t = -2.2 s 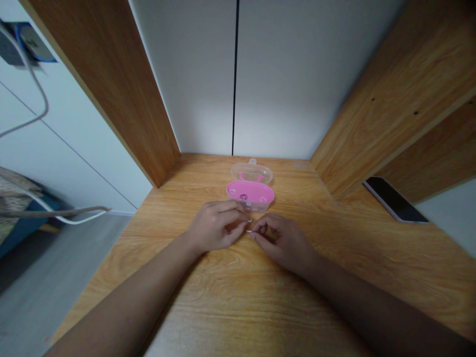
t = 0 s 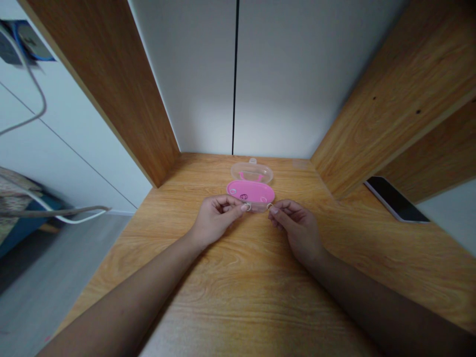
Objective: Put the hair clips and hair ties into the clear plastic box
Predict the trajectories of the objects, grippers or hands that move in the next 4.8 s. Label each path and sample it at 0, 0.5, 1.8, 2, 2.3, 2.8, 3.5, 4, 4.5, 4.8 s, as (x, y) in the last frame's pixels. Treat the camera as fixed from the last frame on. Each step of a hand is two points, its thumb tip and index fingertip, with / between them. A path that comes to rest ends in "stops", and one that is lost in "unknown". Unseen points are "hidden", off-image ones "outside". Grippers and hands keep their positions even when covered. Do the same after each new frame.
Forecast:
small pale hair tie: (247, 207) (254, 211) (257, 225) stops
small pale hair tie: (270, 207) (260, 221) (259, 225) stops
left hand: (252, 207)/(244, 212) (255, 215)/(249, 218) (260, 227)/(255, 231) (261, 228)/(255, 231) (260, 230)/(257, 231) (258, 228)/(254, 229) (260, 231)/(251, 232) stops
right hand: (269, 208)/(273, 214) (261, 222)/(266, 226) (258, 227)/(255, 224) (259, 225)/(256, 227) (259, 225)/(259, 227) (259, 226)/(256, 225) (257, 232)/(253, 220) stops

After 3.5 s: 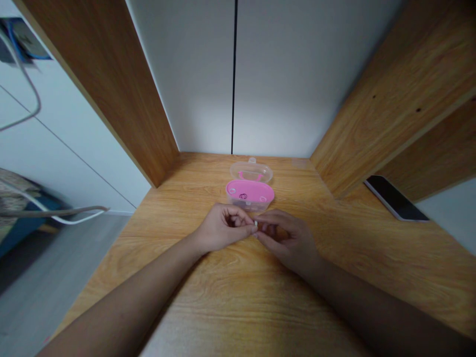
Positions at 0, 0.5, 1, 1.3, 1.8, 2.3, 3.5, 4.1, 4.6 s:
clear plastic box with pink tray: (250, 191) (250, 191) (250, 191) (250, 191) (250, 191) (250, 191) (250, 191) (250, 193) (262, 204)
small pale hair tie: (256, 224) (256, 224) (256, 224) (256, 224) (257, 224) (256, 225) (263, 217) (270, 208) (272, 205)
small pale hair tie: (257, 224) (257, 224) (257, 224) (257, 224) (257, 224) (256, 225) (264, 217) (270, 208) (272, 205)
left hand: (259, 230)/(251, 232) (260, 231)/(255, 231) (261, 232)/(255, 233) (260, 232)/(253, 233) (261, 232)/(257, 232) (259, 234)/(254, 233) (235, 199)/(236, 202) (242, 210)/(230, 178) (250, 225)/(244, 186)
right hand: (257, 232)/(253, 220) (257, 232)/(254, 224) (257, 233)/(254, 225) (256, 233)/(255, 222) (258, 233)/(257, 227) (257, 233)/(256, 225) (264, 222)/(264, 216) (269, 211)/(271, 206) (270, 208)/(273, 204)

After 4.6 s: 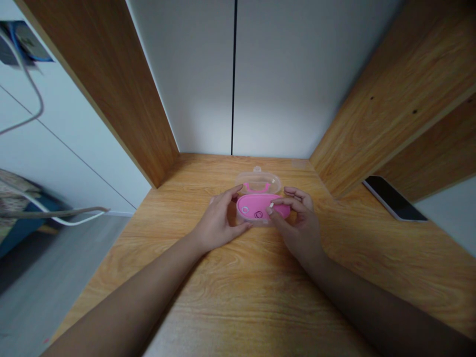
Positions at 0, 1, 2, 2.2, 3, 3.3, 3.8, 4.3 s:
small pale hair tie: (271, 205) (270, 204) (268, 205) (265, 203) (259, 204) (259, 204) (259, 204) hidden
small pale hair tie: (271, 205) (270, 204) (268, 205) (265, 203) (259, 204) (259, 204) (259, 204) hidden
left hand: (250, 225)/(243, 187) (251, 227)/(245, 188) (250, 226)/(245, 189) (250, 227)/(246, 189) (249, 226)/(244, 187) (247, 221)/(236, 179) (245, 217)/(232, 178) (247, 218)/(247, 189)
right hand: (269, 209)/(272, 204) (268, 207)/(271, 203) (279, 205)/(269, 208) (276, 206)/(267, 205) (280, 202)/(282, 187) (271, 207)/(288, 181) (260, 218)/(291, 178) (263, 216)/(268, 201)

